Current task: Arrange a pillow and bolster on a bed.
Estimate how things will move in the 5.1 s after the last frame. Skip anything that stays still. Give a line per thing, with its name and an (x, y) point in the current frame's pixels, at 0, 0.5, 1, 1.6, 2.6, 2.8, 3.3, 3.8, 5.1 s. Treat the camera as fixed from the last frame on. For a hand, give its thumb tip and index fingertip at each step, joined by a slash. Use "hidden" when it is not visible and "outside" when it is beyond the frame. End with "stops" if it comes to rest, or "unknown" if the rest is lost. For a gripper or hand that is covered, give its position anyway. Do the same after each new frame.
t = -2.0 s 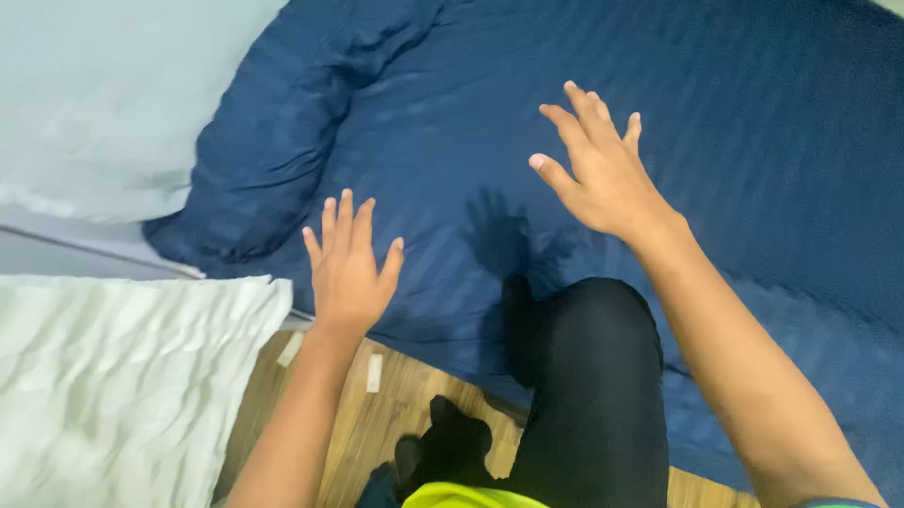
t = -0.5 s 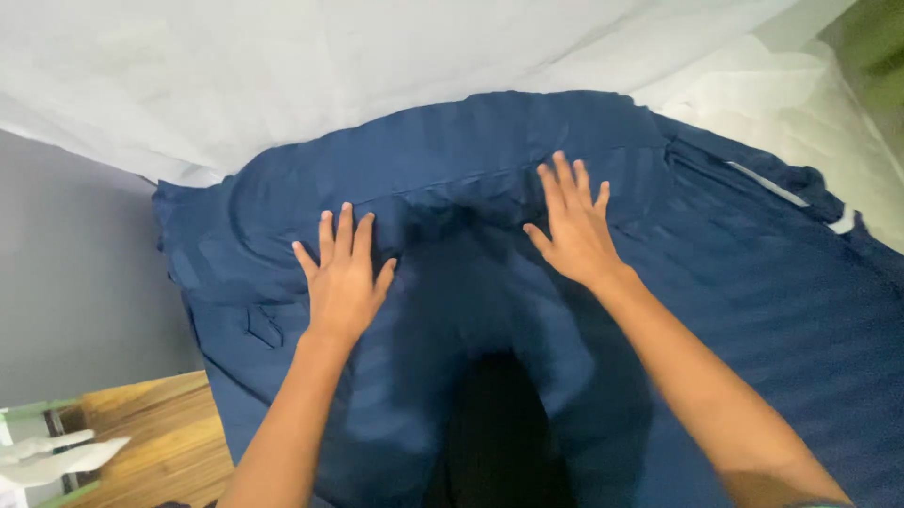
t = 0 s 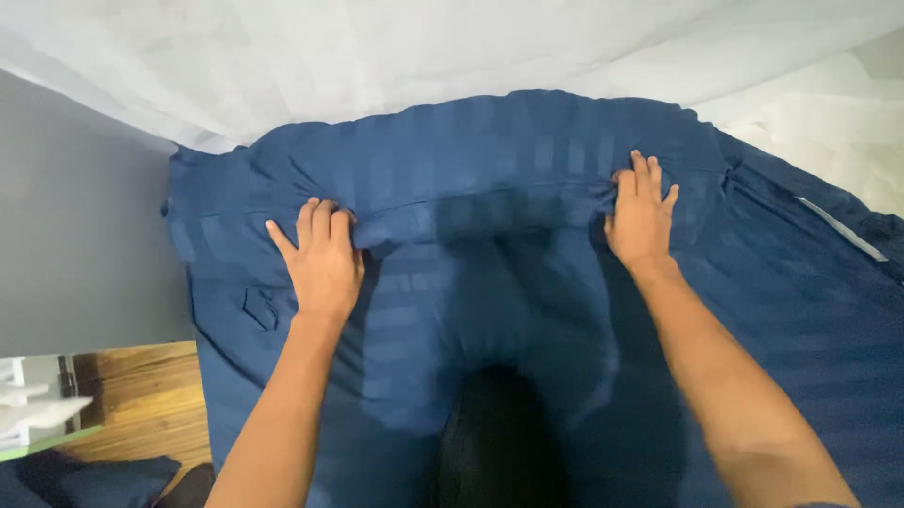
long navy blue striped bolster: (452, 181) (501, 240) (490, 262) (488, 259) (524, 283) (525, 281) (513, 281) (484, 258) (467, 250)
left hand: (353, 251)/(348, 220) (368, 272)/(366, 246) (421, 283)/(385, 234) (419, 284)/(388, 234) (416, 285)/(385, 240) (415, 287)/(383, 242) (407, 288)/(376, 240) (368, 267)/(351, 209) (339, 284)/(333, 241)
right hand: (611, 215)/(618, 178) (688, 238)/(709, 183) (572, 283)/(603, 215) (457, 266)/(473, 220) (449, 263)/(465, 218) (448, 266)/(463, 222) (442, 264)/(458, 221) (463, 225)/(471, 195) (422, 265)/(423, 230)

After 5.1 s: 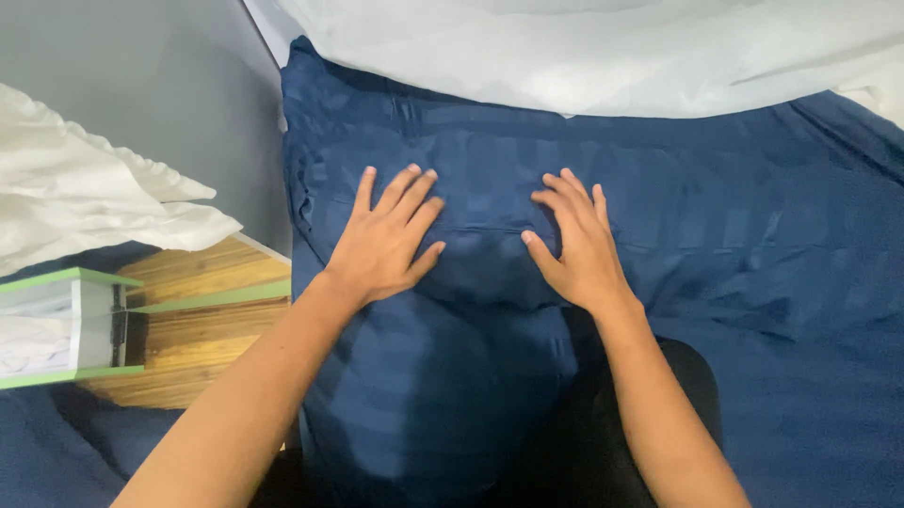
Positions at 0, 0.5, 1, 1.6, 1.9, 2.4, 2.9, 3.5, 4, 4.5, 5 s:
long navy blue striped bolster: (600, 226) (599, 224) (598, 223) (600, 231) (613, 236) (616, 235) (617, 235) (609, 233) (614, 234) (598, 235) (588, 224)
left hand: (440, 247)/(438, 200) (430, 207)/(425, 164) (454, 206)/(442, 151) (509, 229)/(512, 180) (502, 216)/(511, 175) (472, 208)/(471, 187) (463, 195)/(457, 174) (469, 203)/(456, 152) (534, 215)/(535, 157) (620, 257)/(628, 190) (606, 241)/(603, 175)
right hand: (528, 238)/(534, 200) (529, 220)/(541, 181) (481, 212)/(492, 166) (553, 212)/(563, 169) (552, 207)/(563, 170) (632, 209)/(638, 179) (655, 182)/(651, 177) (612, 199)/(617, 166) (583, 204)/(592, 164) (649, 225)/(651, 189) (723, 229)/(748, 193)

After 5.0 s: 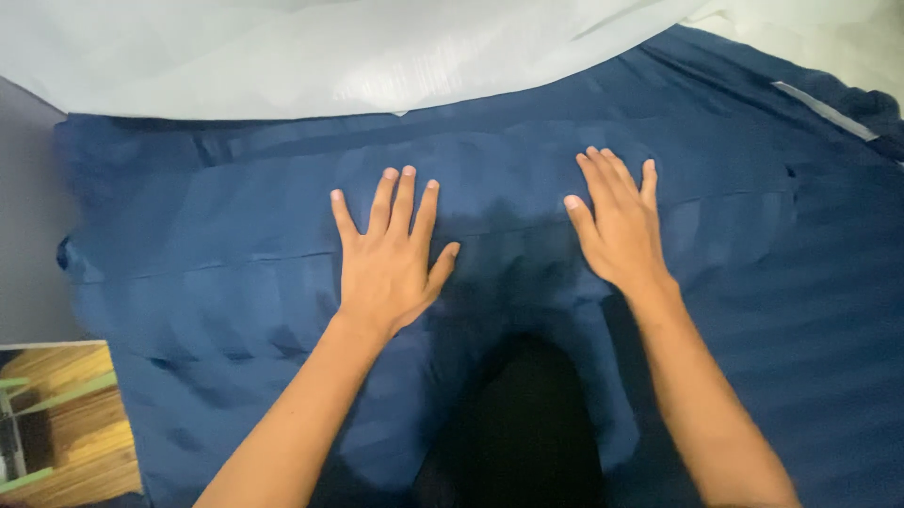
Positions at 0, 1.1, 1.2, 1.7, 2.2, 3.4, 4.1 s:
long navy blue striped bolster: (438, 233) (433, 226) (432, 223) (432, 225) (421, 243) (421, 241) (317, 183)
left hand: (455, 247)/(430, 182) (584, 205)/(591, 164) (598, 204)/(601, 168) (616, 202)/(607, 169) (430, 228)/(415, 185) (335, 315)/(329, 240) (231, 318)/(155, 210)
right hand: (570, 200)/(583, 157) (724, 178)/(704, 141) (736, 175)/(736, 137) (744, 171)/(743, 148) (560, 201)/(572, 143) (534, 260)/(512, 199) (482, 202)/(442, 95)

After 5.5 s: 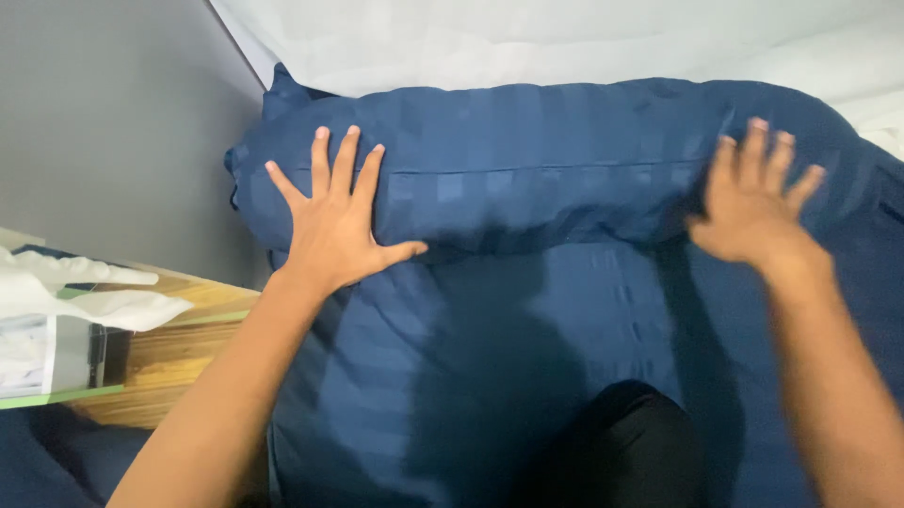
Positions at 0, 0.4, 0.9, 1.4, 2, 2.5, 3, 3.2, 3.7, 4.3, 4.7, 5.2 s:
long navy blue striped bolster: (544, 167) (566, 172) (551, 192) (552, 192) (554, 189) (532, 182) (535, 184) (540, 189) (538, 186) (539, 187) (540, 189) (527, 187)
left hand: (423, 248)/(374, 149) (416, 206)/(388, 143) (409, 228)/(389, 169) (413, 248)/(398, 173) (347, 229)/(369, 172) (349, 273)/(345, 192) (357, 271)/(326, 192) (359, 214)/(328, 151) (365, 199)/(326, 135) (382, 199)/(351, 135) (389, 183)/(358, 120) (427, 179)/(395, 118)
right hand: (693, 223)/(737, 139) (449, 174)/(469, 96) (440, 199)/(457, 145) (449, 206)/(467, 156) (425, 236)/(462, 141) (418, 268)/(378, 195) (408, 268)/(397, 190) (408, 219)/(421, 160) (409, 185)/(427, 128) (427, 177)/(452, 108) (457, 159)/(478, 110) (541, 161)/(569, 107)

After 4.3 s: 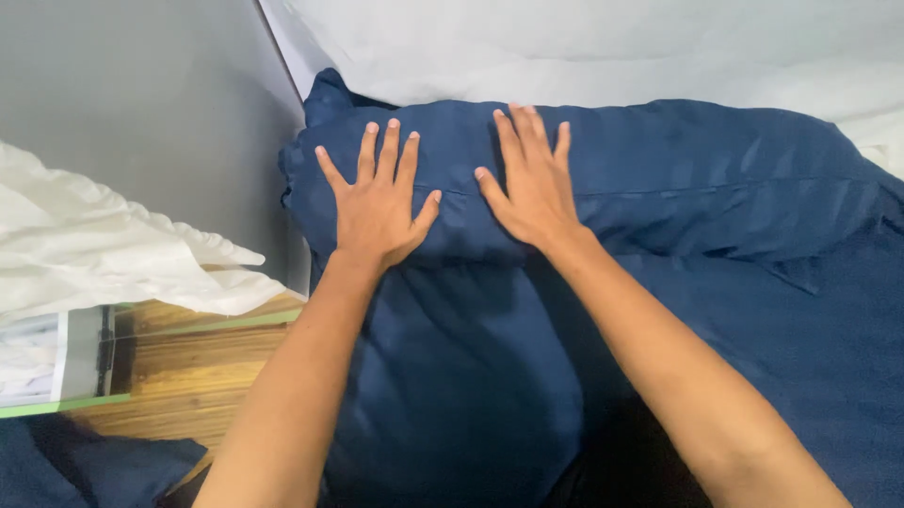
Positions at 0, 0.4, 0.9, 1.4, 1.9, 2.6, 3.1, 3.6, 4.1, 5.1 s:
long navy blue striped bolster: (579, 183) (577, 187) (555, 188) (510, 193) (485, 200) (482, 200) (480, 195) (501, 200) (517, 192) (554, 191)
left hand: (434, 194)/(408, 135) (444, 179)/(417, 121) (478, 175)/(450, 120) (603, 204)/(575, 119) (673, 247)/(718, 140) (659, 238)/(715, 144) (648, 229)/(680, 128) (631, 190)/(619, 122) (547, 198)/(523, 132) (475, 310)/(469, 247)
right hand: (476, 174)/(500, 112) (504, 158)/(523, 115) (581, 161)/(605, 114) (646, 175)/(689, 117) (707, 261)/(782, 143) (789, 264)/(835, 179) (871, 237)/outside (731, 162)/(756, 112) (636, 174)/(666, 129) (521, 327)/(526, 286)

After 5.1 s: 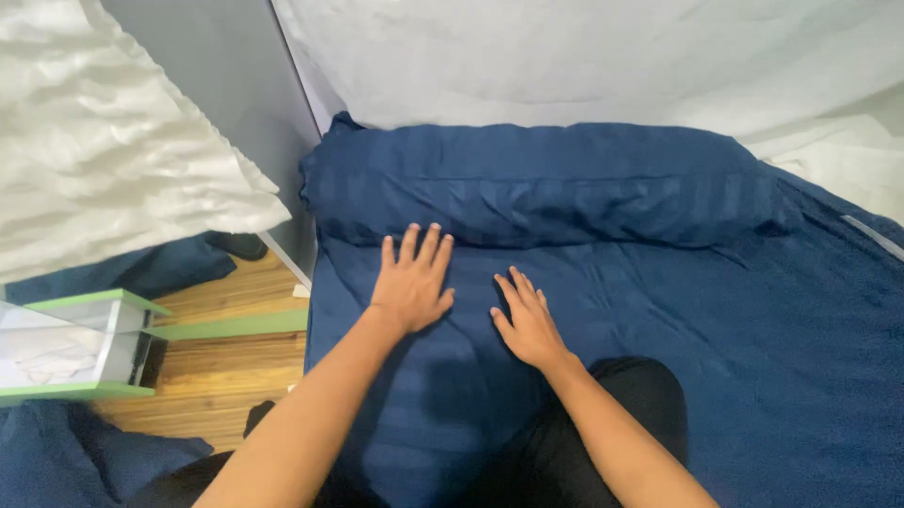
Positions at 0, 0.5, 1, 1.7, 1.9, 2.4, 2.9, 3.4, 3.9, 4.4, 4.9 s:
left hand: (451, 293)/(446, 235) (403, 314)/(390, 260) (411, 347)/(392, 300) (391, 354)/(370, 307) (352, 353)/(346, 320) (326, 348)/(312, 345) (312, 351)/(301, 351) (295, 356)/(287, 356) (336, 347)/(320, 323) (395, 351)/(379, 310) (424, 339)/(407, 297)
right hand: (494, 312)/(499, 276) (479, 329)/(485, 293) (424, 345)/(430, 300) (400, 355)/(399, 313) (381, 360)/(388, 316) (350, 366)/(369, 345) (345, 353)/(353, 349) (325, 361)/(332, 352) (381, 337)/(378, 320) (471, 326)/(491, 287) (461, 320)/(478, 282)

